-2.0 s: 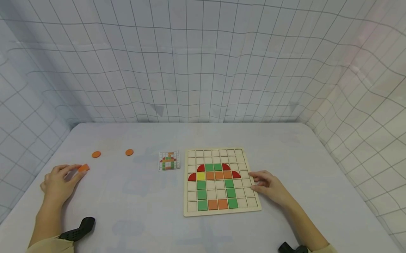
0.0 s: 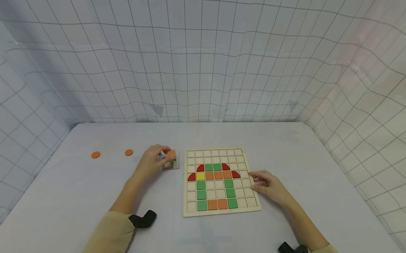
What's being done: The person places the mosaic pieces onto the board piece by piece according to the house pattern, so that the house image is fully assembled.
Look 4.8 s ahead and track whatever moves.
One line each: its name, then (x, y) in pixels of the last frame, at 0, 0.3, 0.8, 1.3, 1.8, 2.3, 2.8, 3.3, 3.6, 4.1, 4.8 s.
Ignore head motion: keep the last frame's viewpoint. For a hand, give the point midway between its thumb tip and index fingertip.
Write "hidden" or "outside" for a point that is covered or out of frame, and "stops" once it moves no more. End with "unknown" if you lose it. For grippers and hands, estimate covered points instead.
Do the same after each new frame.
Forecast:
orange square tile: (171, 154) (188, 156) (206, 159) (212, 159) (215, 159) stops
left hand: (165, 154) (183, 156) (200, 159) (207, 159) (209, 159) (210, 159) (210, 159) (205, 152) (187, 145) (150, 144) (120, 151)

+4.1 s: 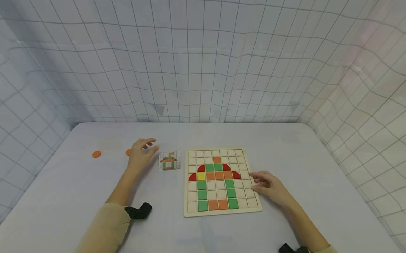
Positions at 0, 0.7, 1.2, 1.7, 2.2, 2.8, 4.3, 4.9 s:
orange round tile: (128, 153) (128, 153) (130, 152) (131, 152) (131, 151) (161, 142) (215, 151) (216, 152)
left hand: (151, 143) (121, 150) (124, 152) (124, 151) (126, 151) (155, 142) (211, 151) (211, 152)

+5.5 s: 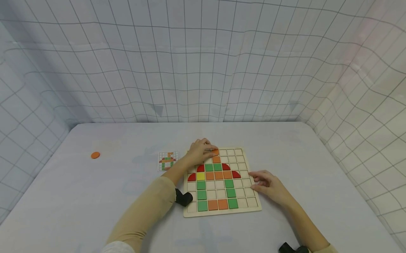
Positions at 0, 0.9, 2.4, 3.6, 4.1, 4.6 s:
orange round tile: (95, 155) (95, 155) (95, 155) (96, 155) (103, 146) (135, 134)
left hand: (210, 152) (182, 135) (83, 154) (89, 154) (97, 145) (129, 134)

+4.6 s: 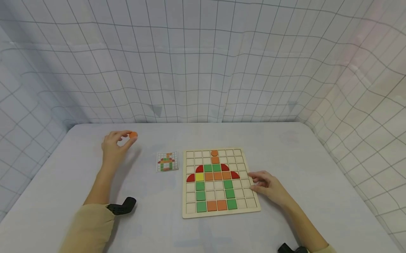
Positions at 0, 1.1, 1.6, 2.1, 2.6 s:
orange round tile: (133, 135) (209, 141) (218, 150) (220, 151) (222, 153)
left hand: (128, 135) (204, 141) (214, 150) (216, 151) (217, 152)

